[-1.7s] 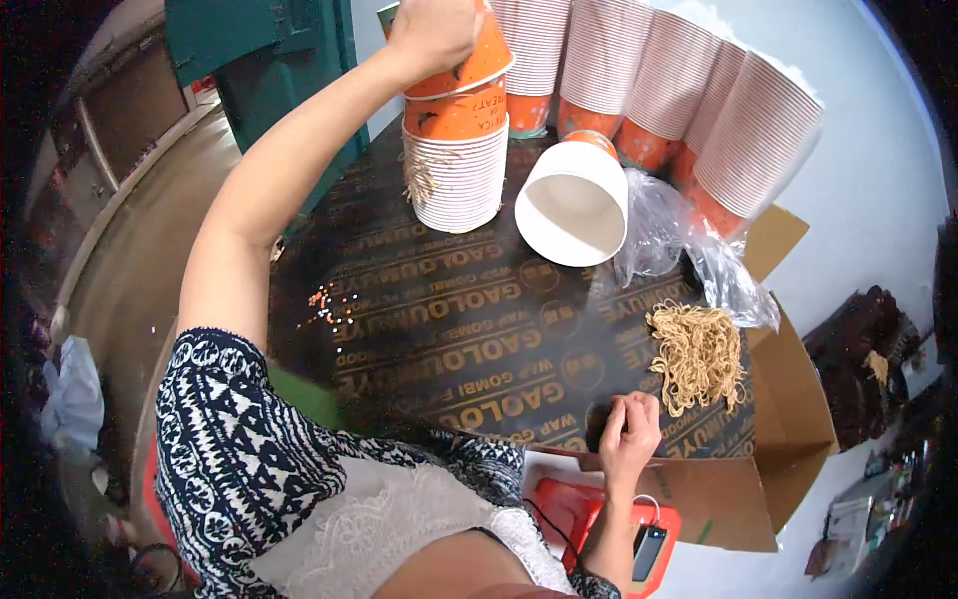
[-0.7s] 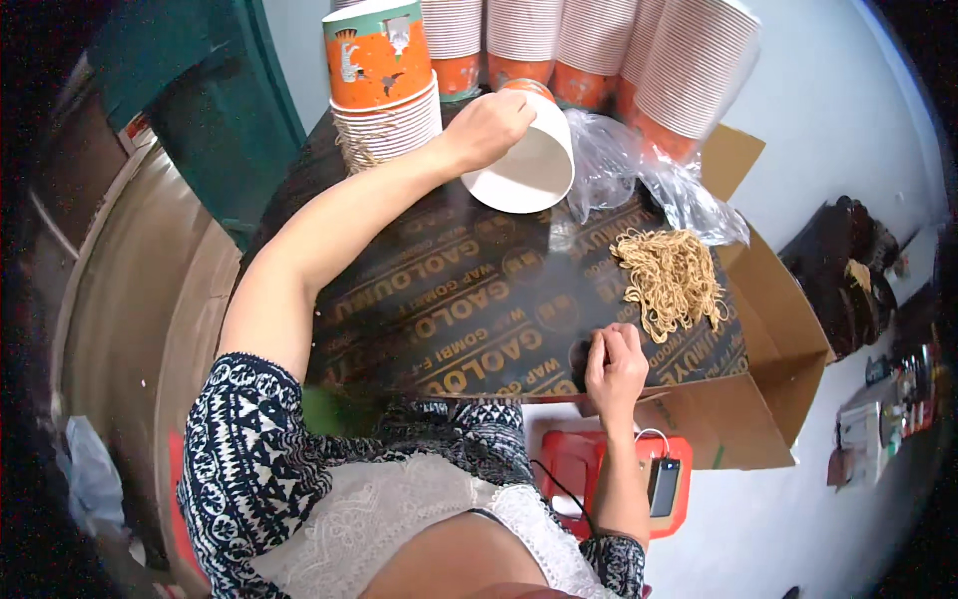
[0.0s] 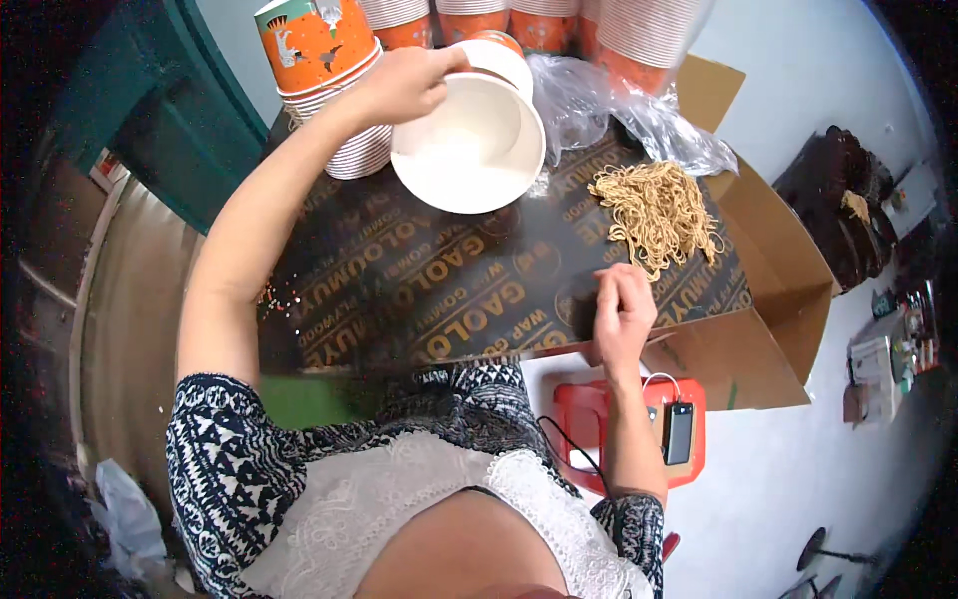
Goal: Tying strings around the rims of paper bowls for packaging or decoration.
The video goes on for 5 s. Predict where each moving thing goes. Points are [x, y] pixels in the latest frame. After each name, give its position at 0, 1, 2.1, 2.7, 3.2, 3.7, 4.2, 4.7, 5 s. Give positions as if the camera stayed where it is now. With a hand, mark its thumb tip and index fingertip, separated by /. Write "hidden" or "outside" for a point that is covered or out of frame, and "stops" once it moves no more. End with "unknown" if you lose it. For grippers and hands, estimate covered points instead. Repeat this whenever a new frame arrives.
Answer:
orange paper bowl: [467, 142] [424, 203] [402, 186] stops
bunch of tan strings: [657, 214] [657, 214] [655, 214] [629, 234] [614, 232] [633, 223] [648, 215] [654, 216] [653, 228]
left hand: [439, 84]/[458, 69] [361, 129]/[364, 116] [447, 261]/[449, 255] [583, 250]/[593, 268] [561, 269]/[564, 274] [540, 282]/[541, 278] [550, 227]/[547, 223] [545, 252]/[546, 249] [505, 314]/[499, 312]
right hand: [607, 279]/[604, 277] [729, 244]/[733, 250] [733, 192]/[732, 196] [577, 314]/[573, 302] [632, 221]/[621, 201] [681, 222]/[673, 190] [670, 256]/[666, 247] [613, 266]/[614, 249] [670, 281]/[662, 261]

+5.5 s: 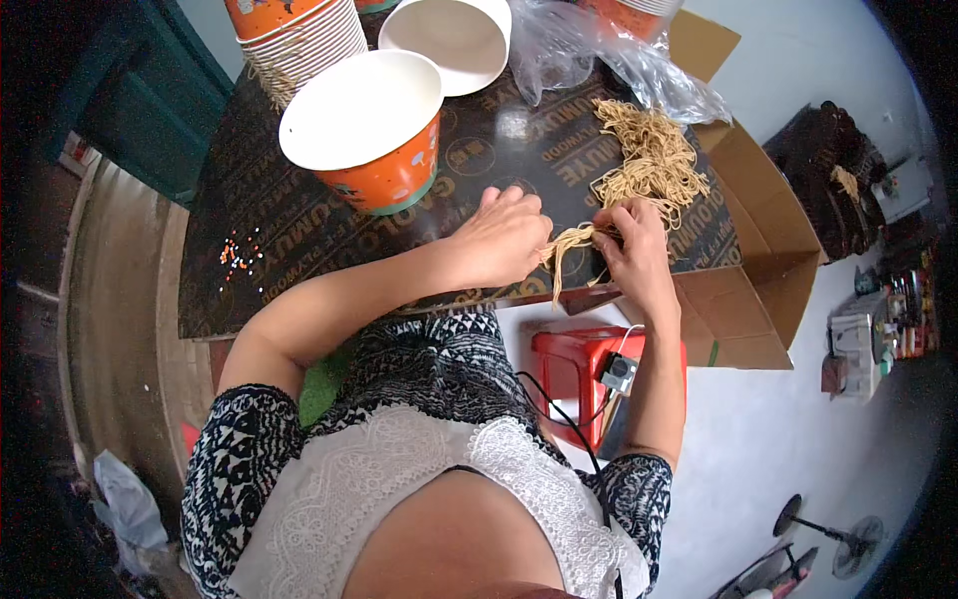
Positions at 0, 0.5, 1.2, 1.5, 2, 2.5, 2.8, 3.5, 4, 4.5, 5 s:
single tan string: hidden hidden hidden hidden hidden hidden [508, 245] [426, 314] [417, 262] [441, 263] [470, 270]
left hand: [537, 247]/[533, 236] [539, 223]/[527, 220] [572, 262]/[560, 271] [582, 207]/[574, 202] [580, 209]/[573, 206] [576, 197]/[571, 200] [480, 253]/[474, 256] [409, 317]/[402, 311] [362, 270]/[362, 274] [399, 263]/[389, 275] [472, 254]/[428, 249]
right hand: [604, 233]/[606, 220] [631, 239]/[615, 235] [604, 222]/[607, 219] [602, 224]/[608, 218] [594, 220]/[601, 196] [591, 222]/[594, 201] [595, 218]/[598, 198] [427, 332]/[417, 303] [496, 255]/[484, 275] [492, 273]/[490, 242] [477, 279]/[474, 281]

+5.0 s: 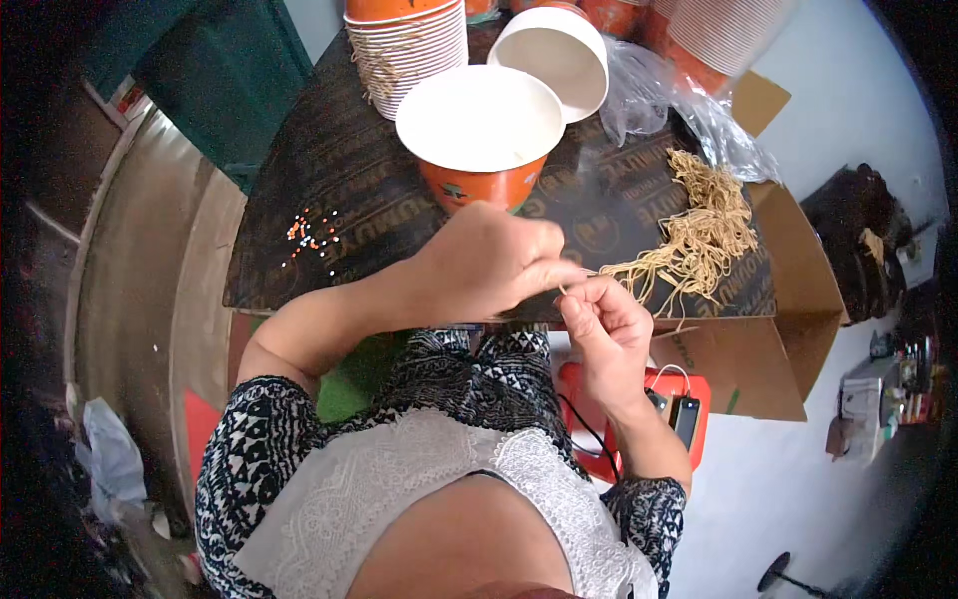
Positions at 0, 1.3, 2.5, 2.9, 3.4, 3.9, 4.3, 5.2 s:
orange paper bowl: [481, 136] [481, 136] [480, 191] [481, 191] [480, 192] [482, 196] [468, 199] [457, 191]
single tan string: [564, 291] [547, 287] [543, 228] [540, 227] [534, 222] [536, 233] [563, 213] [561, 195]
left hand: [573, 276]/[526, 263] [550, 265]/[507, 296] [510, 192]/[519, 192] [512, 208]/[520, 203] [518, 222]/[514, 221] [541, 213]/[534, 219] [551, 228]/[551, 218] [540, 202]/[535, 199]
right hand: [568, 301]/[563, 302] [554, 295]/[553, 286] [551, 238]/[551, 240] [545, 238]/[547, 240] [536, 233]/[538, 231] [535, 245]/[533, 251] [578, 214]/[570, 223] [560, 227]/[559, 214]

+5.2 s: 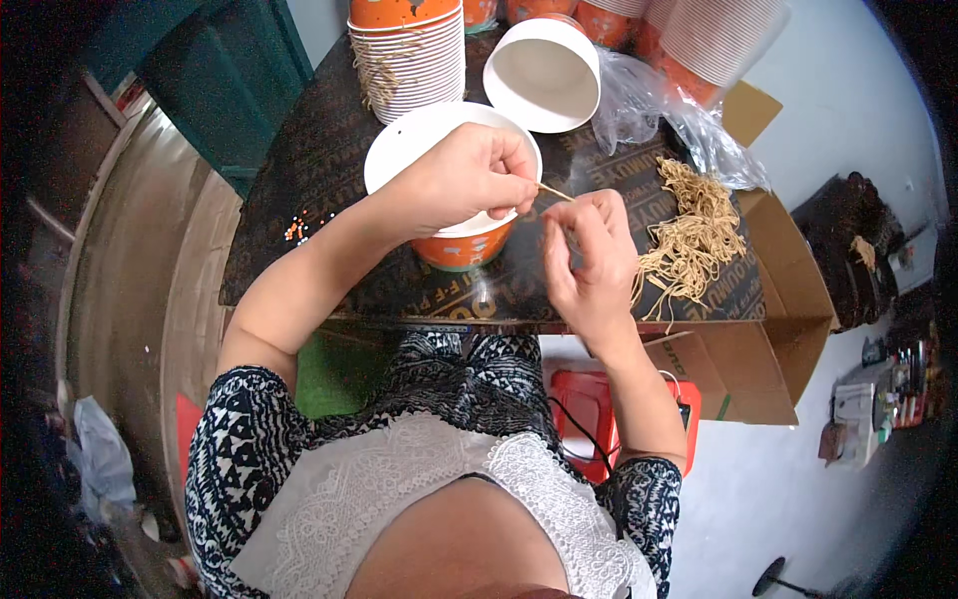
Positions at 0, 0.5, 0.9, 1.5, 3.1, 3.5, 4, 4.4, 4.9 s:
orange paper bowl: [455, 183] [458, 185] [462, 190] [484, 193] stops
single tan string: [555, 192] [556, 185] [542, 191] [533, 190] [538, 209] [536, 217] stops
left hand: [535, 198]/[529, 196] [538, 202]/[530, 199] [531, 215]/[527, 203] [512, 199]/[510, 192] [527, 203]/[531, 196] [525, 211]/[533, 203] [531, 222]/[535, 213] [532, 227]/[540, 217] [536, 230]/[542, 222]
right hand: [554, 223]/[553, 210] [547, 214]/[555, 208] [552, 204]/[546, 179] [542, 204]/[531, 178] [544, 216]/[539, 220] [543, 219]/[540, 223] [541, 219]/[541, 227] stops

